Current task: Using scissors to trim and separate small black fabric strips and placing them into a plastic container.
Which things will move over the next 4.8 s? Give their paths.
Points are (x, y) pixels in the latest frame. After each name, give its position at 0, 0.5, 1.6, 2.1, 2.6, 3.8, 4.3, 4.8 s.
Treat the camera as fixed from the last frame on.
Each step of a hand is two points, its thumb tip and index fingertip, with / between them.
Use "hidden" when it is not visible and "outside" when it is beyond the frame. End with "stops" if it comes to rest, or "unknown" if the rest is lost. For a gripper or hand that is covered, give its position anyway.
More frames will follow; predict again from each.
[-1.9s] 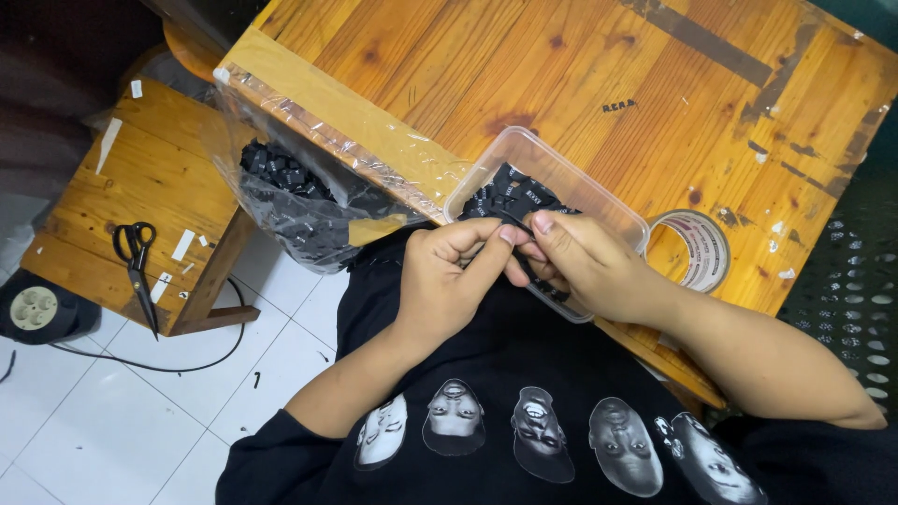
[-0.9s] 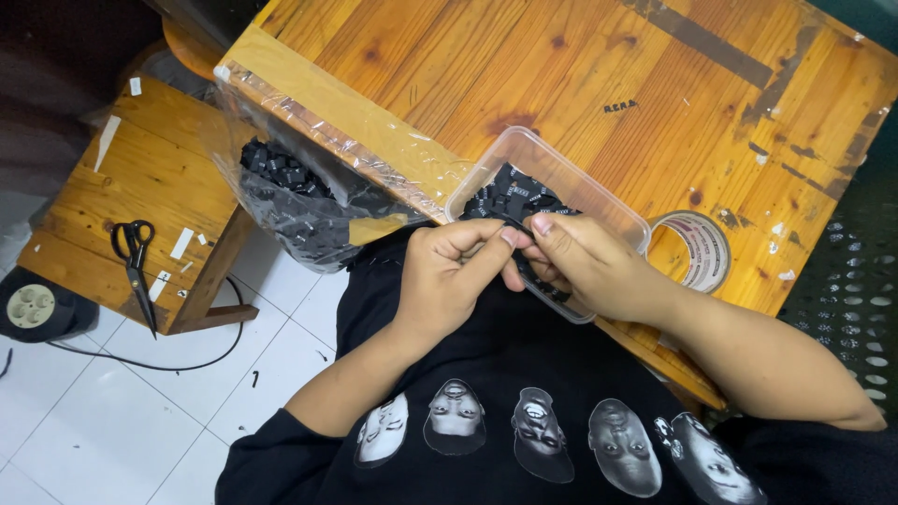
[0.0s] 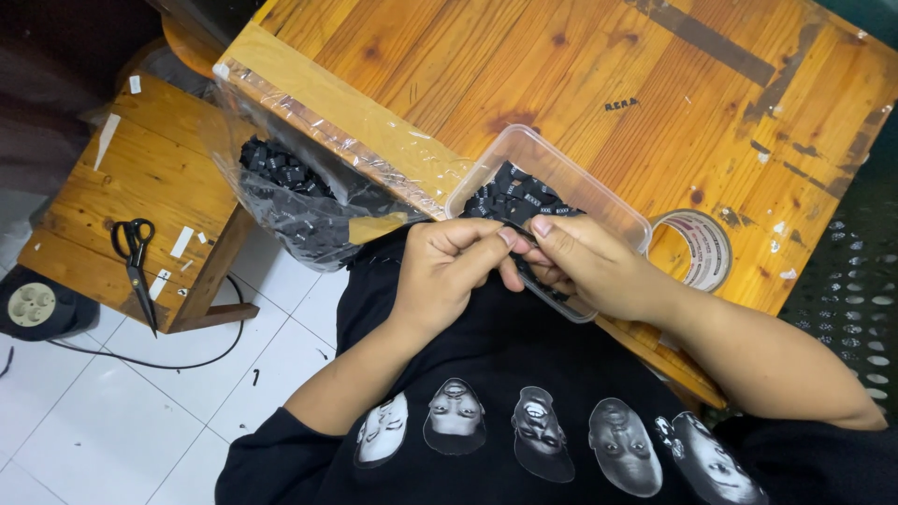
small black thread snips: (528, 233) (526, 234) (524, 230) (610, 189) (588, 213) hidden (605, 196) (578, 220)
black fabric label strip: (511, 226) (511, 229) (510, 223) (499, 208) (526, 242) (513, 228) (540, 232) (511, 213)
left hand: (513, 234)/(531, 245) (513, 236)/(529, 250) (513, 231)/(527, 247) (492, 212)/(518, 223) (522, 239)/(550, 265) (498, 222)/(519, 226) (537, 244)/(557, 252) (502, 225)/(520, 226)
right hand: (533, 216)/(556, 280) (533, 216)/(550, 280) (531, 209)/(541, 280) (558, 201)/(546, 188) (534, 238)/(532, 225) (520, 237)/(517, 231) (551, 204)/(550, 204) (590, 181)/(537, 232)

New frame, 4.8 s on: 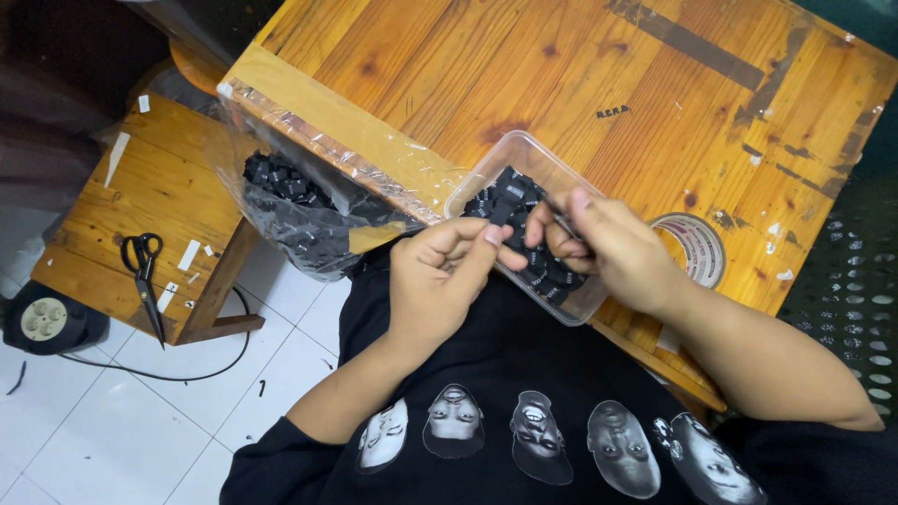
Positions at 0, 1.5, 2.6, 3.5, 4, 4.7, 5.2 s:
small black thread snips: (567, 224) (524, 231) (524, 230) (522, 230) (521, 232) (522, 231) (528, 223)
right hand: (576, 186)/(528, 237) (530, 212)/(535, 272) (529, 211)/(538, 272) (528, 206)/(541, 268) (527, 213)/(540, 274) (524, 214)/(545, 274) (536, 208)/(548, 267)

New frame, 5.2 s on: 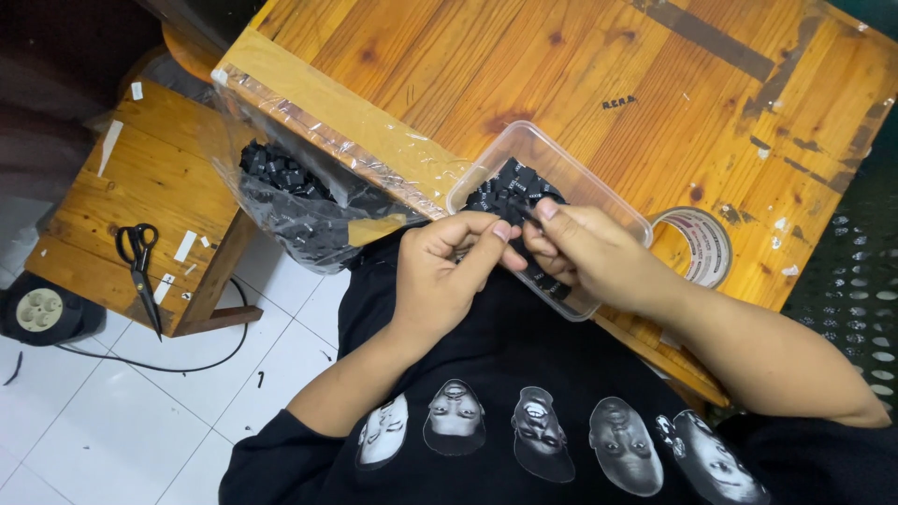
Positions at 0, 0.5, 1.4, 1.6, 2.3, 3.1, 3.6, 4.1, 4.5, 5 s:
small black thread snips: (533, 217) (588, 218) (589, 197) (599, 193) (601, 196) (582, 217) (542, 229) (543, 236) (542, 235) (536, 230)
black fabric label strip: (509, 219) (522, 242) (528, 231) (528, 233) (535, 225) (505, 205) (500, 211) (511, 220) stops
left hand: (502, 226)/(518, 235) (518, 237)/(545, 260) (522, 242)/(545, 229) (530, 247)/(541, 230) (527, 245)/(541, 227) (502, 218)/(514, 207) (499, 220)/(509, 211) (509, 229)/(516, 218) stops
right hand: (541, 202)/(553, 263) (527, 247)/(529, 234) (539, 225)/(531, 216) (534, 230)/(536, 206) (534, 229)/(534, 208) (587, 183)/(539, 229) (548, 212)/(527, 264) (541, 213)/(542, 274) (540, 209)/(543, 272) (538, 207)/(547, 269)

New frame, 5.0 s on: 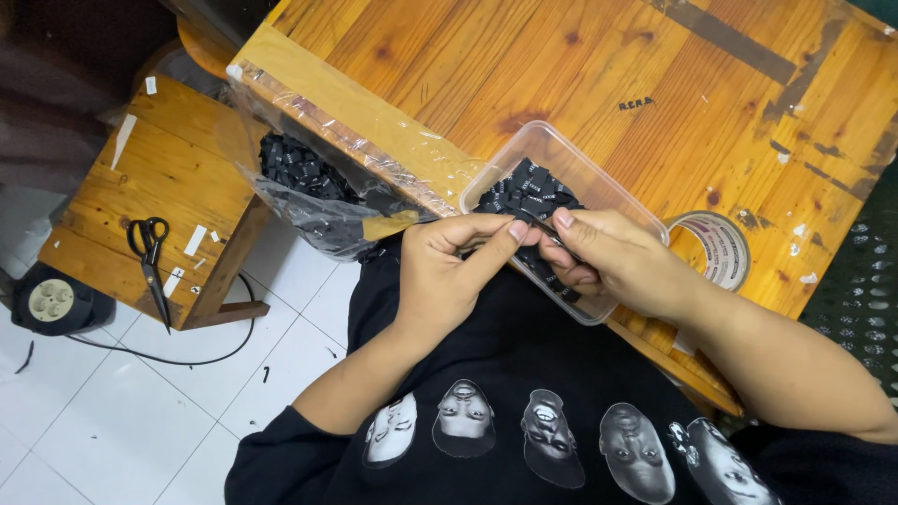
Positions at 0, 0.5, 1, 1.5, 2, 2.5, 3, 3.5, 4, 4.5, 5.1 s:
small black thread snips: (551, 231) (546, 230) (544, 228) (542, 229) (541, 230) (561, 231) (621, 194) (634, 186) (565, 236) (551, 236) (549, 236)
black fabric label strip: (525, 219) (525, 218) (525, 218) (523, 219) (523, 220) (523, 216) (553, 232) (556, 226) (514, 211) (528, 226) (529, 227)
left hand: (526, 226)/(532, 218) (525, 225)/(532, 221) (525, 226)/(534, 223) (522, 226)/(532, 223) (522, 228)/(532, 225) (518, 218)/(528, 215) (547, 245)/(565, 246) (544, 246)/(562, 242) (517, 222)/(535, 220) (531, 230)/(547, 236) (533, 231)/(548, 245)
right hand: (554, 208)/(561, 271) (550, 210)/(565, 273) (551, 209)/(568, 273) (549, 208)/(564, 270) (548, 212)/(563, 274) (563, 199)/(551, 260) (559, 216)/(559, 200) (581, 201)/(577, 198) (573, 211)/(543, 267) (560, 215)/(553, 283) (558, 212)/(565, 281)

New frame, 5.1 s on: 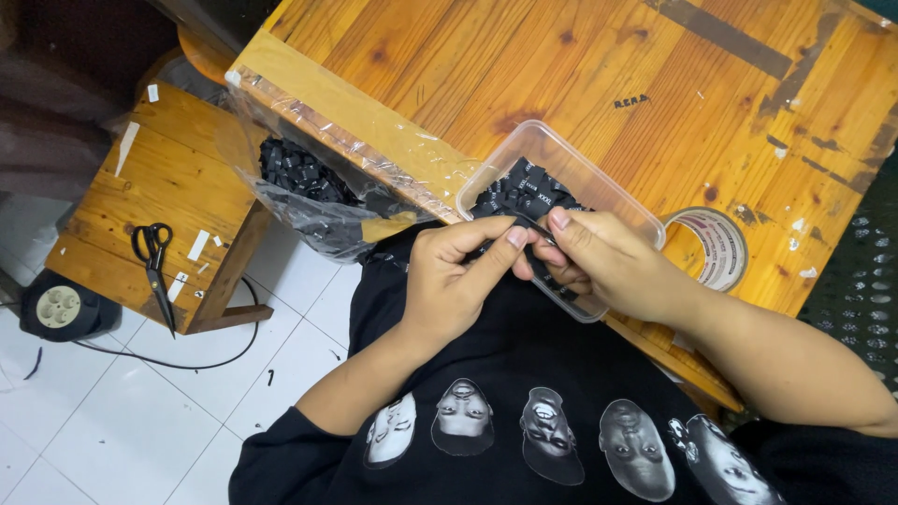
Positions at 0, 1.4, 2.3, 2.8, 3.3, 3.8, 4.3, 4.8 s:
small black thread snips: (543, 233) (541, 229) (577, 216) (600, 204) (607, 184) (555, 234) (538, 231) (540, 232)
black fabric label strip: (522, 224) (520, 223) (521, 221) (541, 239) (539, 223) (510, 211) (517, 221) (519, 222)
left hand: (526, 228)/(541, 242) (522, 227)/(540, 234) (516, 226)/(538, 234) (534, 247)/(558, 241) (527, 238)/(539, 232) (501, 218)/(519, 221) (510, 221)/(524, 227) (513, 224)/(531, 232)
right hand: (551, 209)/(560, 277) (546, 209)/(566, 275) (592, 189)/(560, 240) (548, 238)/(548, 219) (581, 211)/(568, 215) (560, 210)/(552, 274) (548, 207)/(556, 278) (548, 211)/(564, 279)

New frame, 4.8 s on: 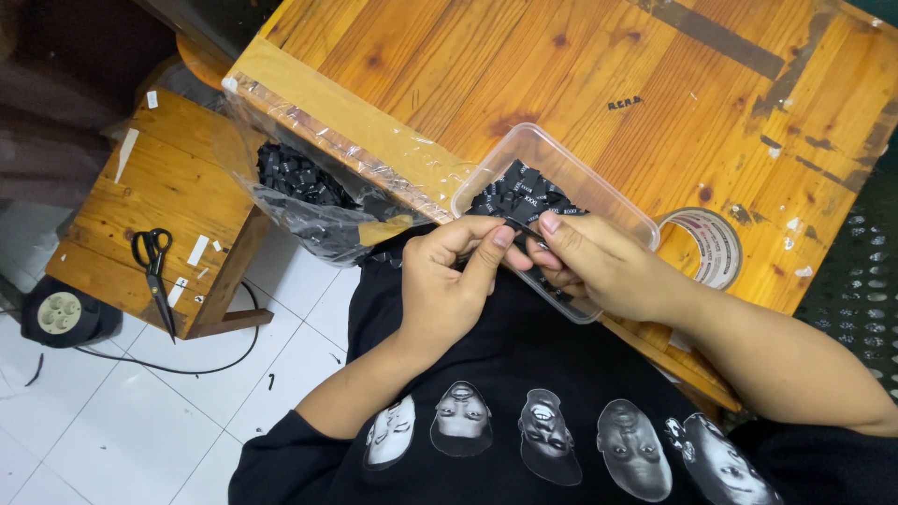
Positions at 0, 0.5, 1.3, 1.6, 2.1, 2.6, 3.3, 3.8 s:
black fabric label strip: (512, 224) (509, 224) (509, 223) (511, 222) (488, 246) (483, 252) stops
left hand: (507, 226)/(524, 234) (508, 225)/(524, 228) (506, 225)/(524, 232) (509, 226)/(524, 226) (513, 231)/(529, 187) (516, 236)/(524, 185) (521, 238)/(524, 239) (524, 240)/(524, 239)

